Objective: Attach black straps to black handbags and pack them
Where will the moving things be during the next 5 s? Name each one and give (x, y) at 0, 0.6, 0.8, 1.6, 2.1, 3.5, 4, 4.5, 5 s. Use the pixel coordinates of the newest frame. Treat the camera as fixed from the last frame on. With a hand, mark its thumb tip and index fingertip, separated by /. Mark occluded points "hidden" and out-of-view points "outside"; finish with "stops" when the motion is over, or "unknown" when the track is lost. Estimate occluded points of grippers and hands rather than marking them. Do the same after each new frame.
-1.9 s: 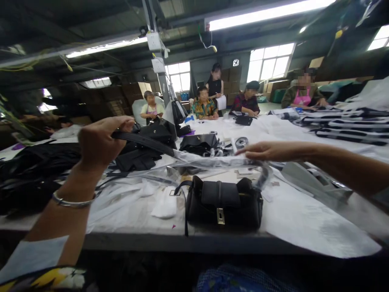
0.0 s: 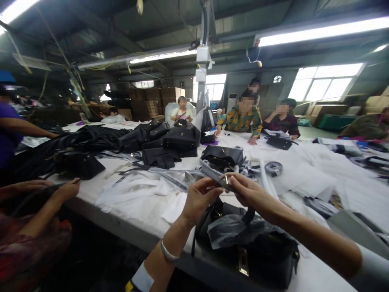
black strap: (246, 207) (244, 180) (265, 174) (273, 185) (286, 186) (255, 189) (264, 173) (259, 163) (249, 186)
clear plastic strap sleeve: (238, 231) (253, 248) (260, 239) (260, 222) (260, 224) (253, 225) (260, 225) stops
left hand: (227, 192)/(225, 183) (245, 192)/(245, 185) (247, 197)/(247, 189) (243, 201)/(243, 191) (246, 193)/(247, 190) (242, 194)/(236, 182) (243, 197)/(239, 185) (231, 198)/(229, 185) (231, 198)/(223, 185)
right hand: (228, 177)/(223, 181) (243, 165)/(229, 168) (301, 132)/(273, 140) (262, 184)/(252, 180) (265, 183)/(253, 184) (257, 181)/(246, 186) (246, 180)/(240, 183) (304, 128)/(303, 130) (253, 183)/(264, 188)

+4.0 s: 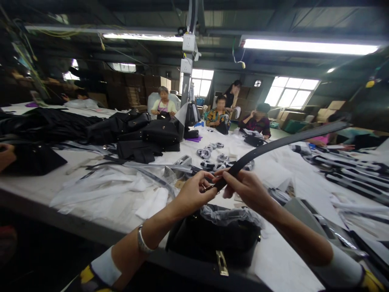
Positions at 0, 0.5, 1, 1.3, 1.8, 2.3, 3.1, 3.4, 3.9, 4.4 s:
black strap: (237, 168) (233, 158) (223, 181) (223, 183) (220, 182) (208, 187) (198, 179) (195, 179) (199, 179) (203, 187)
clear plastic strap sleeve: (230, 217) (229, 217) (228, 216) (229, 216) (228, 216) (226, 218) (221, 216) stops
left hand: (218, 190)/(215, 180) (206, 193)/(206, 180) (206, 192)/(200, 180) (206, 194)/(201, 181) (205, 193)/(202, 180) (201, 190)/(198, 176) (190, 190)/(186, 180) (202, 193)/(200, 183) (202, 187)/(196, 183) (192, 204)/(189, 196)
right hand: (221, 175)/(216, 177) (273, 126)/(272, 128) (226, 178)/(236, 182) (229, 177)/(240, 183) (226, 172)/(236, 178) (206, 195)/(203, 189) (202, 182)/(203, 179) (199, 182)/(200, 178) (199, 182)/(197, 175) (208, 182)/(209, 181)

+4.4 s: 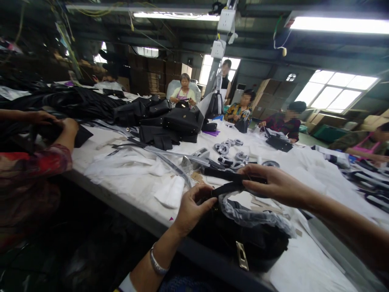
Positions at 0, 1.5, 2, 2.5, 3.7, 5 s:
black strap: (232, 185) (253, 190) (234, 195) (221, 200) (222, 202) (230, 185)
clear plastic strap sleeve: (252, 218) (253, 221) (254, 219) (253, 221) (251, 234) (257, 220)
left hand: (217, 200)/(213, 191) (223, 202)/(216, 187) (225, 203)/(219, 191) (230, 205)/(222, 192) (219, 206)/(215, 194) (220, 192)/(223, 185)
right hand: (241, 181)/(239, 180) (251, 143)/(250, 151) (240, 182)/(245, 188) (229, 193)/(241, 204) (225, 208)/(221, 198) (234, 191)/(228, 161)

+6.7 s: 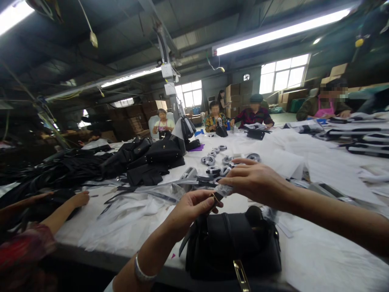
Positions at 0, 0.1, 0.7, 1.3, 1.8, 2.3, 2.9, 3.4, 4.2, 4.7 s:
black handbag with gold clasp: (232, 246) (232, 246) (232, 246) (232, 246) (232, 246) (232, 246) (235, 245) (238, 243) (238, 228) (236, 226)
black strap: (226, 188) (225, 185) (248, 172) (250, 175) (251, 176) (254, 181) (246, 180) (244, 189) (230, 185) (237, 191)
clear plastic strap sleeve: (231, 183) (230, 181) (253, 172) (255, 176) (256, 177) (260, 182) (252, 179) (249, 186) (232, 179) (238, 186)
left hand: (217, 198)/(222, 199) (216, 197)/(218, 202) (221, 196)/(223, 195) (215, 193)/(226, 190) (220, 198)/(218, 197) (208, 221)/(214, 217) (210, 212)/(214, 201) (191, 245)/(193, 235) (207, 238)/(209, 232) (209, 235)/(211, 230)
right hand: (228, 184)/(219, 185) (230, 181)/(219, 179) (217, 205)/(207, 195) (216, 202)/(206, 198) (215, 202)/(207, 207) (205, 222)/(201, 210) (205, 230)/(198, 220) (198, 284)/(203, 255) (213, 237)/(218, 230) (219, 238)/(223, 240)

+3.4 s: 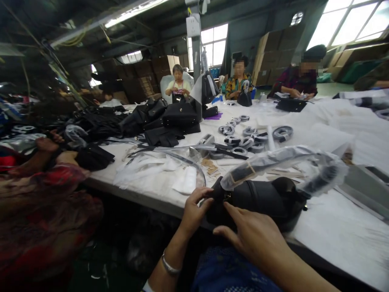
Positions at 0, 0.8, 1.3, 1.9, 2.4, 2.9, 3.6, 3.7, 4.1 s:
black handbag with gold clasp: (255, 204) (258, 193) (257, 191) (258, 191) (257, 189) (258, 191) (258, 191) (257, 192) (257, 196)
black strap: (283, 158) (266, 152) (275, 159) (274, 155) (272, 154) (273, 154) (277, 154) stops
clear plastic strap sleeve: (291, 156) (271, 146) (279, 153) (277, 150) (275, 149) (278, 149) (281, 148) stops
left hand: (213, 199)/(213, 192) (230, 196)/(230, 192) (232, 194)/(233, 190) (233, 191)/(236, 190) (234, 189)/(234, 187) (237, 188)/(236, 190) stops
right hand: (219, 227)/(223, 208) (235, 196)/(239, 192) (241, 198)/(243, 200) (239, 196)/(242, 197) (239, 194)/(249, 203) (242, 193)/(242, 195) (241, 191)/(246, 199) (243, 191)/(244, 196) (242, 195)/(241, 196)

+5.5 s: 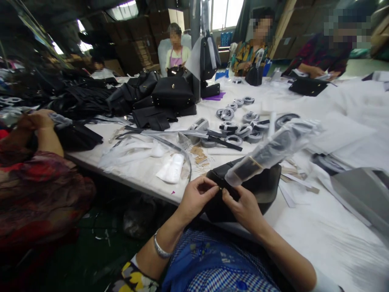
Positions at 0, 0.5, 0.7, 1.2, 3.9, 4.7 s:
black handbag with gold clasp: (242, 191) (243, 191) (244, 192) (244, 188) (228, 84) (228, 84)
black strap: (270, 152) (264, 146) (259, 152) (268, 152) hidden hidden
clear plastic strap sleeve: (278, 145) (273, 140) (268, 146) (276, 146) hidden hidden
black handbag with gold studs: (173, 92) (173, 92) (173, 92) (173, 92) (181, 90) (213, 157)
left hand: (220, 188)/(217, 188) (213, 193)/(219, 189) (211, 196)/(214, 191) (215, 195)/(210, 188) (172, 93)/(172, 95) (199, 163)/(204, 159)
right hand: (223, 190)/(222, 193) (220, 192)/(216, 194) (218, 197)/(220, 203) (217, 193)/(218, 199) unknown

